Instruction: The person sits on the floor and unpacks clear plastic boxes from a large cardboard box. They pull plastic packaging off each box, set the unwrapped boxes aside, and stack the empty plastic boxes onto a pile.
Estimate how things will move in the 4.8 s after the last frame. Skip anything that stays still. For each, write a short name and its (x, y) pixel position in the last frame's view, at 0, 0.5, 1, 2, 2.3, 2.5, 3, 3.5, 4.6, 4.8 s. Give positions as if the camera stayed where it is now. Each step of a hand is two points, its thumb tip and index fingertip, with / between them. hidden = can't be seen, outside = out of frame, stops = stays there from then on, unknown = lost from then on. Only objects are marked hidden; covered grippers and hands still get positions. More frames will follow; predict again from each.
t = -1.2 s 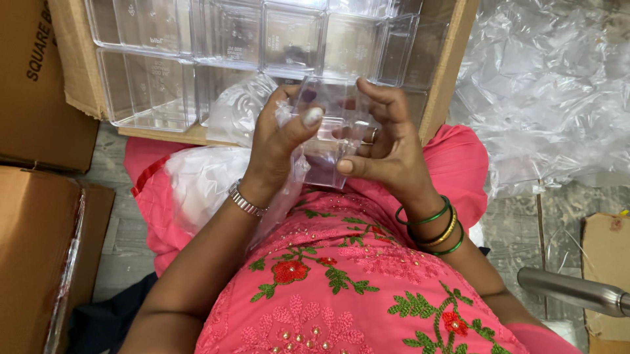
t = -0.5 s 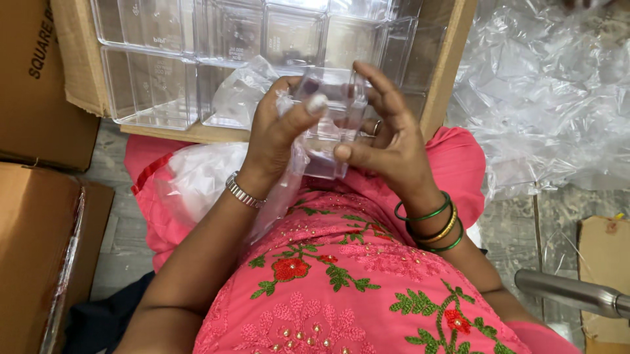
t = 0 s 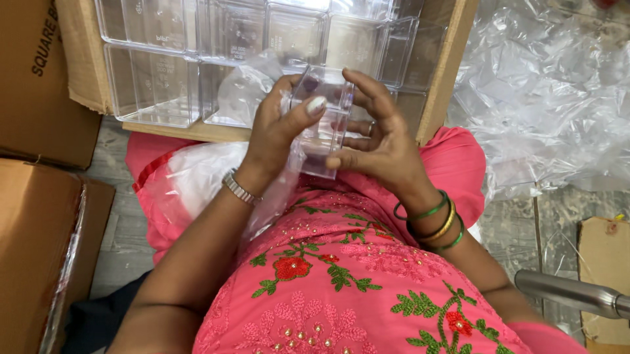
clear plastic box: (322, 122) (335, 113) (335, 113) (335, 113) (335, 113) (336, 110) (350, 132) (345, 175) (496, 136) (521, 129)
bunch of clear plastic bags: (281, 182) (252, 161) (257, 172) (248, 193) (269, 172) (276, 174) (281, 185) (278, 188) (210, 175) (194, 175)
single clear plastic bag: hidden (273, 133) (313, 134) (337, 179) (337, 144) (334, 130) (357, 146) (356, 190) (501, 146) (522, 139)
left hand: (317, 103)/(315, 79) (273, 95)/(246, 43) (281, 93)/(276, 76) (284, 124)/(286, 140) (304, 98)/(296, 107) (303, 87)/(300, 92) (308, 99)/(318, 110) (317, 104)/(313, 121) (212, 95)/(185, 78) (202, 90)/(125, 64)
right hand: (330, 164)/(351, 74) (312, 118)/(343, 73) (373, 98)/(373, 86) (392, 147)/(387, 169) (382, 108)/(381, 90) (372, 111)/(362, 89) (382, 111)/(359, 95) (359, 137)/(330, 125) (543, 67)/(559, 62) (414, 44)/(417, 34)

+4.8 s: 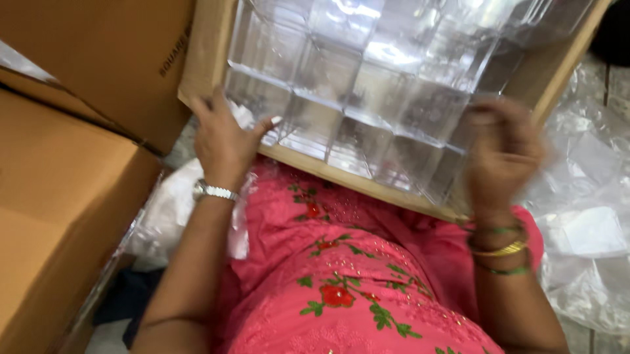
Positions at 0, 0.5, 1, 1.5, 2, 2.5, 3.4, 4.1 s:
bunch of clear plastic bags: (241, 192) (247, 200) (230, 203) (284, 212) (252, 168) (251, 168) (315, 206) (337, 227)
clear plastic box: (256, 98) (246, 99) (247, 107) (334, 143) (326, 146) stops
clear plastic box: (330, 74) (334, 79) (328, 93) (390, 171) (378, 174) (378, 174) hidden hidden
clear plastic box: (268, 49) (268, 49) (268, 49) (268, 49) (260, 49) (258, 55) (364, 173) (373, 160)
clear plastic box: (346, 22) (346, 22) (346, 22) (346, 22) (346, 22) (334, 43) (421, 204) (413, 190)
left hand: (270, 119)/(215, 86) (281, 130)/(231, 99) (248, 122)/(220, 103) (327, 143)/(300, 121) (292, 88)/(221, 49) (284, 90)/(212, 51) (366, 184)/(344, 101) (362, 159)/(377, 136)
right hand: (481, 121)/(485, 113) (272, 65)/(306, 53) (354, 110)/(368, 83) (388, 181)/(429, 152) (332, 24)/(373, 8) (356, 51)/(393, 29) (400, 217)/(404, 164) (380, 234)/(410, 169)

